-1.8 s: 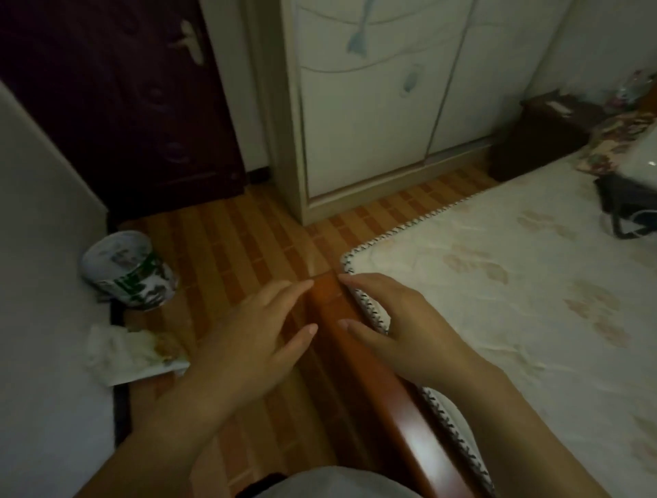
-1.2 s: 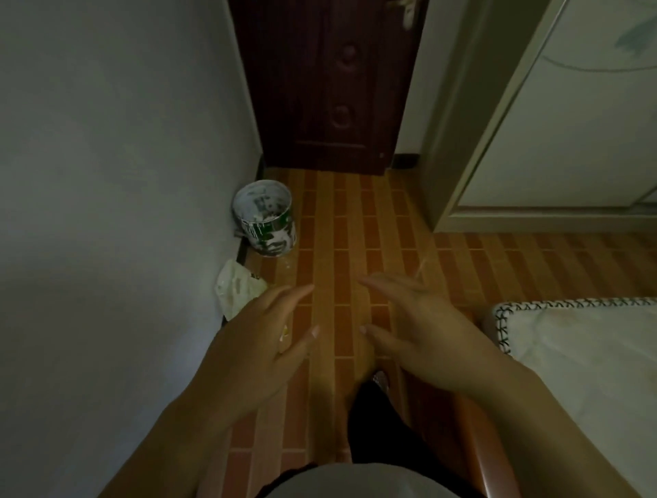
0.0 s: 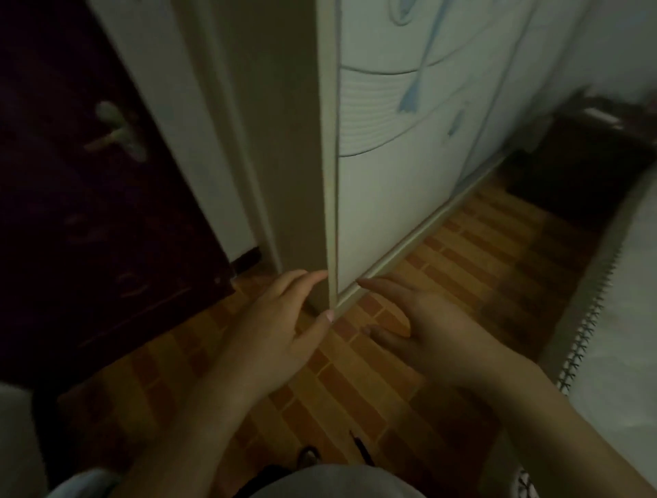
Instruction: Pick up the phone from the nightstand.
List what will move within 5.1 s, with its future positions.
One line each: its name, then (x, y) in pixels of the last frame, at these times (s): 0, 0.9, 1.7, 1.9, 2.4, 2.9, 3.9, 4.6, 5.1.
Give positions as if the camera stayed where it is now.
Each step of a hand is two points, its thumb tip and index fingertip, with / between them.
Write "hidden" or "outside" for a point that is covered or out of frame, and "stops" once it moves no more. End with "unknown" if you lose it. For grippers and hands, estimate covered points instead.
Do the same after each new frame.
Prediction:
pale green smartphone: (602, 116) (602, 116) (602, 116) (602, 116) (602, 116) (602, 116) (595, 114) (603, 97) (617, 29)
left hand: (333, 307)/(331, 264) (563, 108)/(564, 100) (616, 42)/(619, 43) (644, 38)/(647, 38) (641, 36)/(642, 34) (624, 38)/(623, 38) (583, 96)/(579, 96) (591, 84)/(587, 83) (610, 24)/(601, 23)
right hand: (359, 331)/(349, 275) (573, 122)/(576, 109) (625, 43)/(631, 37) (648, 42)/(656, 34) (656, 34)/outside (640, 39)/(640, 38) (587, 113)/(589, 106) (601, 94)/(601, 91) (621, 25)/(610, 28)

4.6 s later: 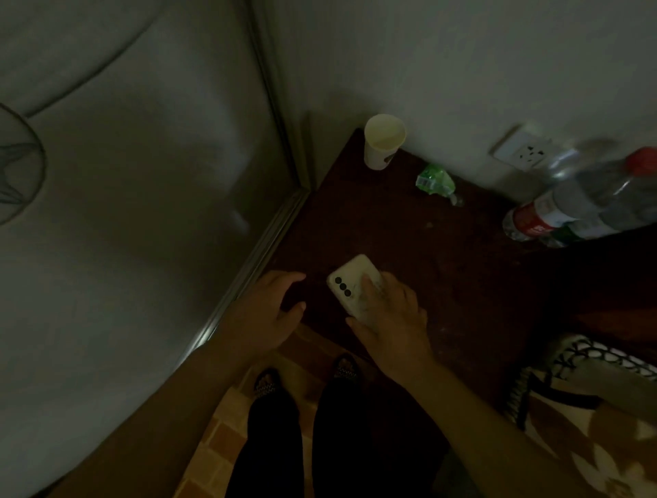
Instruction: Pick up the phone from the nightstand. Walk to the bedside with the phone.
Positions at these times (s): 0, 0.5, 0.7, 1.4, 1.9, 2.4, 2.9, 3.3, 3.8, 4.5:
pale green smartphone: (370, 298) (60, 477) hidden hidden hidden hidden hidden hidden hidden hidden
left hand: (306, 300)/(307, 268) outside unknown
right hand: (348, 317)/(364, 274) outside/(74, 358) unknown

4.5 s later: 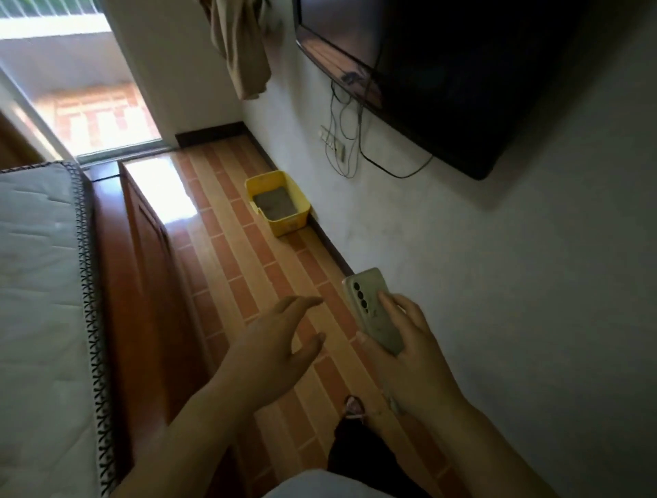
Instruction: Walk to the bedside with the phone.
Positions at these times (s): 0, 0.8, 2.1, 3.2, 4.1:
pale green smartphone: (378, 314) (204, 103) outside outside outside
left hand: (330, 336)/(329, 291) (178, 109)/(172, 98) (97, 2)/outside outside outside
right hand: (359, 333)/(381, 283) (196, 109)/(200, 92) (111, 2)/outside outside outside

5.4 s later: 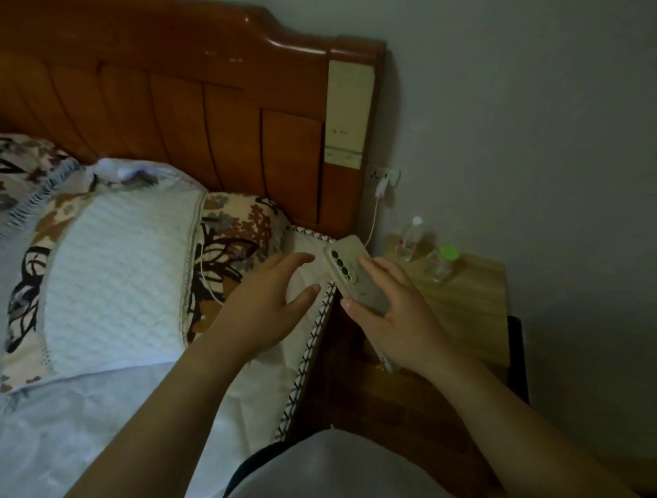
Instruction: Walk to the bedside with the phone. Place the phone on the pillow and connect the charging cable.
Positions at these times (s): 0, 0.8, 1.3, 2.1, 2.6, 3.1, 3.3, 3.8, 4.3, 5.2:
pale green smartphone: (360, 279) (210, 187) (183, 170) (137, 220) (150, 226) (150, 226) (152, 227) (150, 238) (155, 228) (346, 211)
white charging cable: (370, 236) (370, 236) (370, 236) (370, 236) (370, 236) (370, 236) (370, 236) (255, 367) (269, 346) (361, 325)
left hand: (321, 284)/(316, 250) (172, 206)/(154, 191) (136, 214)/(118, 204) (118, 237)/(105, 233) (146, 232)/(137, 223) (170, 238)/(161, 221) (178, 238)/(164, 215) (176, 254)/(168, 225) (181, 235)/(169, 220) (371, 230)/(355, 195)
right hand: (343, 298)/(359, 251) (204, 203)/(198, 179) (175, 180)/(174, 164) (128, 231)/(125, 215) (186, 204)/(186, 198) (199, 230)/(204, 228) (202, 236)/(207, 235) (196, 246)/(207, 247) (214, 233)/(210, 229) (388, 210)/(382, 204)

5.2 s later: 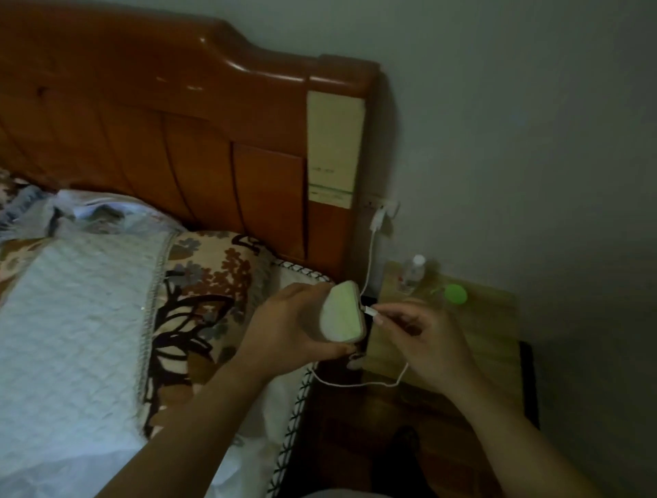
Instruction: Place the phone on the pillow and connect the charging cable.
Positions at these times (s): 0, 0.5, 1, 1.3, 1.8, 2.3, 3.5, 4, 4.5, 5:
pale green smartphone: (321, 313) (490, 278) (527, 263) (523, 256) (504, 255) (503, 268) (525, 342) (518, 346) (490, 337) (483, 335)
white charging cable: (354, 385) (448, 365) (456, 361) (458, 355) (502, 338) (487, 338) (371, 302) (352, 318) (433, 374) (430, 378)
left hand: (353, 346)/(335, 281) (520, 312)/(494, 246) (552, 298)/(535, 238) (545, 292)/(534, 234) (527, 293)/(525, 235) (531, 309)/(531, 253) (546, 377)/(544, 339) (538, 374)/(533, 344) (506, 359)/(504, 334) (493, 357)/(496, 333)
right hand: (376, 316)/(368, 307) (541, 287)/(535, 276) (576, 277)/(569, 264) (574, 270)/(566, 261) (556, 270)/(547, 263) (558, 285)/(550, 283) (567, 371)/(567, 367) (548, 371)/(548, 368) (516, 359)/(517, 354) (515, 360)/(516, 353)

